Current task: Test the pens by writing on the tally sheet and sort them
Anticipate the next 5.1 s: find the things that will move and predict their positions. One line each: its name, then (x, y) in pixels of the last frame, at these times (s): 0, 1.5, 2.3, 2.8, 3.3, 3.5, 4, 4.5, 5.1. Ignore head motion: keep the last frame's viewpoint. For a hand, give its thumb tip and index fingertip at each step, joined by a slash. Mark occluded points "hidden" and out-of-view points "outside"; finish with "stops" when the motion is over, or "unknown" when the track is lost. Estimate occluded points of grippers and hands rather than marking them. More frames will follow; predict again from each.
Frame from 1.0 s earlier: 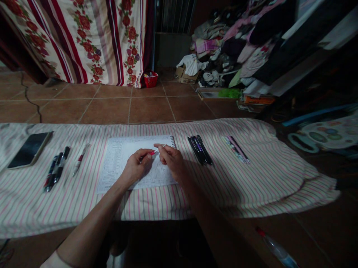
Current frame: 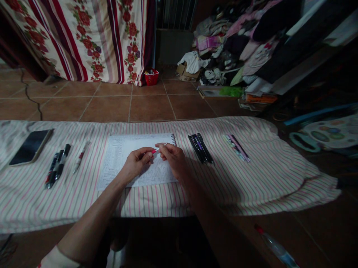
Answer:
pink pen barrel: (152, 152) (142, 157) stops
thin pen ink refill: (161, 147) (165, 149) (165, 150) (164, 150) (164, 150) (162, 150) (160, 152) (170, 147) (159, 154)
left hand: (154, 154)/(156, 153) (143, 159)/(143, 162) (141, 156)/(141, 159) (136, 158)/(138, 155) (136, 158)/(137, 158) (136, 159)/(138, 159) (137, 159)/(137, 159) (136, 158)/(140, 156) (137, 158)/(143, 158)
right hand: (160, 145)/(155, 148) (171, 142)/(166, 145) (170, 142)/(166, 147) (169, 143)/(165, 145) (169, 142)/(165, 145) (168, 143)/(164, 146) (168, 143)/(163, 146) (177, 139)/(171, 144) (167, 145)/(163, 149)

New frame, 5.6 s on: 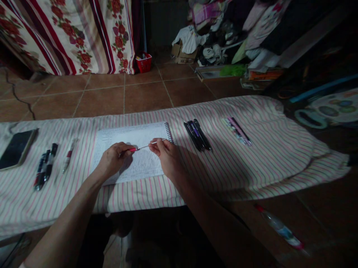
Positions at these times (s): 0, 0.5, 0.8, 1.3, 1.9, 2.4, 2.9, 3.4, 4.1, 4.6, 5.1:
left hand: (130, 151)/(135, 150) (131, 151)/(135, 150) (131, 151)/(136, 150) (131, 151)/(136, 151) (133, 151)/(137, 151) (135, 151)/(140, 151) stops
right hand: (157, 137)/(154, 142) (157, 138)/(154, 143) (156, 138)/(153, 143) (155, 138)/(152, 144) (148, 143)/(144, 145) stops

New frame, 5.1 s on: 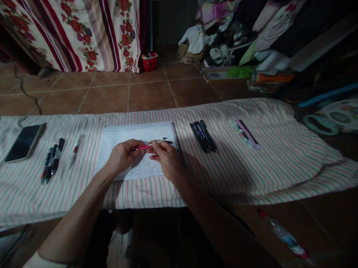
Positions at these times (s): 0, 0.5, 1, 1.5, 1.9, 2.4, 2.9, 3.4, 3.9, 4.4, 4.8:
thin pen ink refill: (152, 144) (153, 142) (152, 137) (152, 136) (152, 137) (152, 137) (149, 139) stops
right hand: (152, 141)/(150, 145) (150, 141)/(148, 144) (147, 137)/(146, 144) (146, 138)/(146, 144) (146, 138)/(145, 145) (147, 139)/(145, 145) (146, 140)/(144, 148) (144, 142)/(143, 140) (172, 136)/(169, 134) (170, 137)/(167, 136) (167, 143)/(166, 142)

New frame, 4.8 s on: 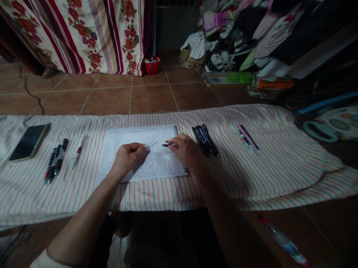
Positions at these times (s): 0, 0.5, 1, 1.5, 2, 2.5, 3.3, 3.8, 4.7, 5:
pink pen barrel: (144, 147) (144, 147) (145, 146) (149, 148) (153, 148) stops
thin pen ink refill: (150, 142) (151, 142) (151, 141) (156, 144) (160, 143) (160, 144) (159, 145) (158, 146) hidden hidden
black pen grip section: (169, 145) (168, 137) (172, 130) (172, 136) (170, 138) (168, 138) (166, 140) (164, 141) (160, 143) (160, 143)
left hand: (145, 148)/(146, 152) (145, 147)/(145, 151) (148, 147)/(147, 152) (151, 148)/(151, 152) (154, 150)/(154, 153) (155, 150)/(155, 154) (155, 150)/(155, 154) (154, 150)/(154, 154) (156, 149)/(156, 153) (158, 149)/(157, 152)
right hand: (170, 147)/(169, 145) (169, 139)/(168, 137) (174, 133)/(170, 128) (175, 132)/(171, 130) (173, 134)/(170, 134) (171, 135)/(168, 134) (169, 136)/(166, 135) (167, 138)/(163, 137) (162, 143)/(161, 140) (162, 142)/(161, 140)

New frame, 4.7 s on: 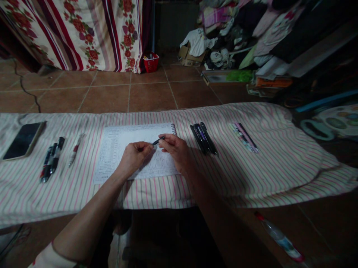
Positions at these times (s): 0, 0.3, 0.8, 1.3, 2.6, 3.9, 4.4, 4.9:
left hand: (154, 147)/(154, 151) (156, 147)/(155, 150) (155, 147)/(155, 149) (156, 147)/(155, 149) (155, 150)/(158, 149) (157, 149)/(158, 151) (158, 149)/(160, 148) (162, 150)/(164, 150)
right hand: (159, 141)/(159, 137) (159, 140)/(159, 138) (159, 140)/(159, 138) (159, 140)/(159, 139) (160, 141)/(161, 141) (160, 140)/(161, 139) (159, 138)/(164, 142) (161, 137)/(167, 144)

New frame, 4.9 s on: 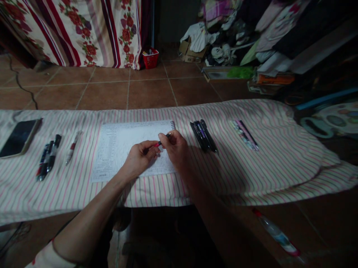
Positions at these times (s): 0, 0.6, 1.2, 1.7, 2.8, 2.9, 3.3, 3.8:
left hand: (161, 148)/(163, 147) (162, 146)/(159, 144) stops
right hand: (160, 134)/(167, 142) (159, 134)/(159, 135) (159, 134)/(160, 137) (164, 131)/(158, 135) (165, 133)/(159, 130) (163, 133)/(159, 131) (167, 131)/(161, 132) (163, 133)/(163, 136)

